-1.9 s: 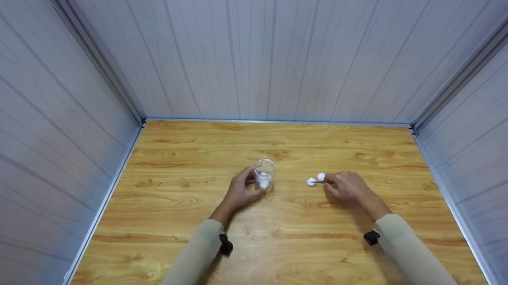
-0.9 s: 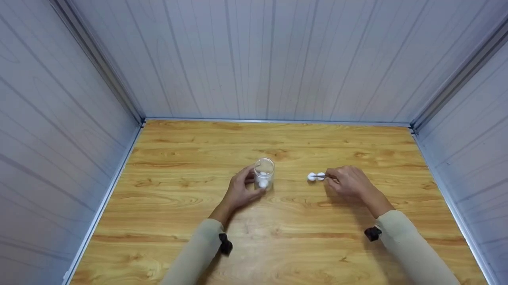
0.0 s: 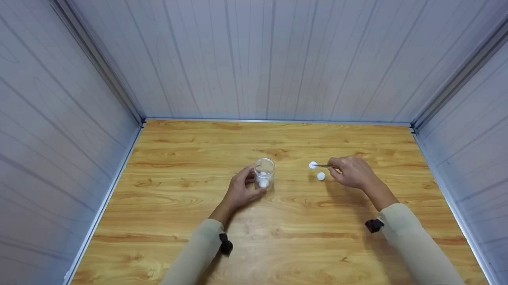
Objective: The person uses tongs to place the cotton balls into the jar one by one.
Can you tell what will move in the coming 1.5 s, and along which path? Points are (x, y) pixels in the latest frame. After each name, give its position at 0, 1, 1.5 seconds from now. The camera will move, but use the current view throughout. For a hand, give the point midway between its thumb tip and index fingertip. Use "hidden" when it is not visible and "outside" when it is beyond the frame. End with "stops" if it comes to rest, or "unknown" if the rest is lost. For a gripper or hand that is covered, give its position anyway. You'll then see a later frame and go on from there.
metal tweezers: (327, 166) (317, 159) (311, 157)
white cotton ball: (313, 165) (303, 158) (297, 156)
right hand: (326, 167) (317, 161) (311, 159)

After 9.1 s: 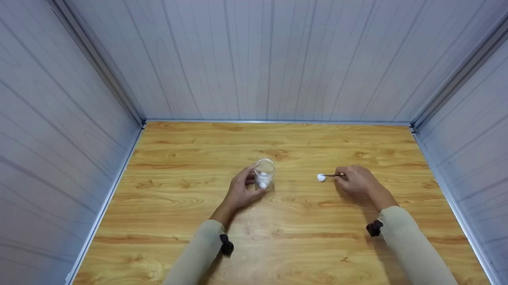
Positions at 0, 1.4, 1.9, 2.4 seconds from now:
metal tweezers: (335, 176) (336, 165) (330, 162) (323, 161)
white cotton ball: (321, 177) (321, 167) (315, 163) (308, 161)
right hand: (333, 178) (335, 167) (329, 164) (323, 163)

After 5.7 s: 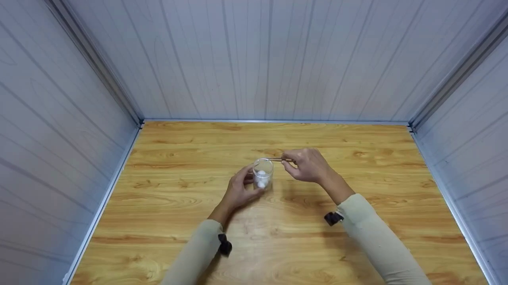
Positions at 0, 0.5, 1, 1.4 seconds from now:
metal tweezers: (281, 160) (282, 160) (289, 159) (297, 160)
right hand: (280, 161) (282, 161) (289, 161) (296, 161)

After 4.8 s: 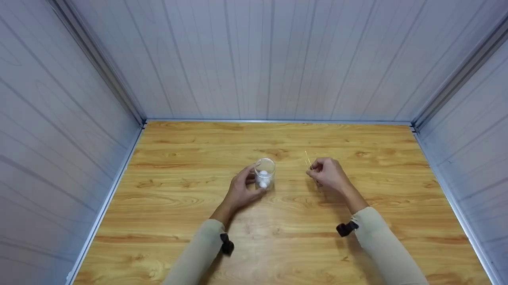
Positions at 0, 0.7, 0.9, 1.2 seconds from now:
metal tweezers: (311, 169) (309, 178) stops

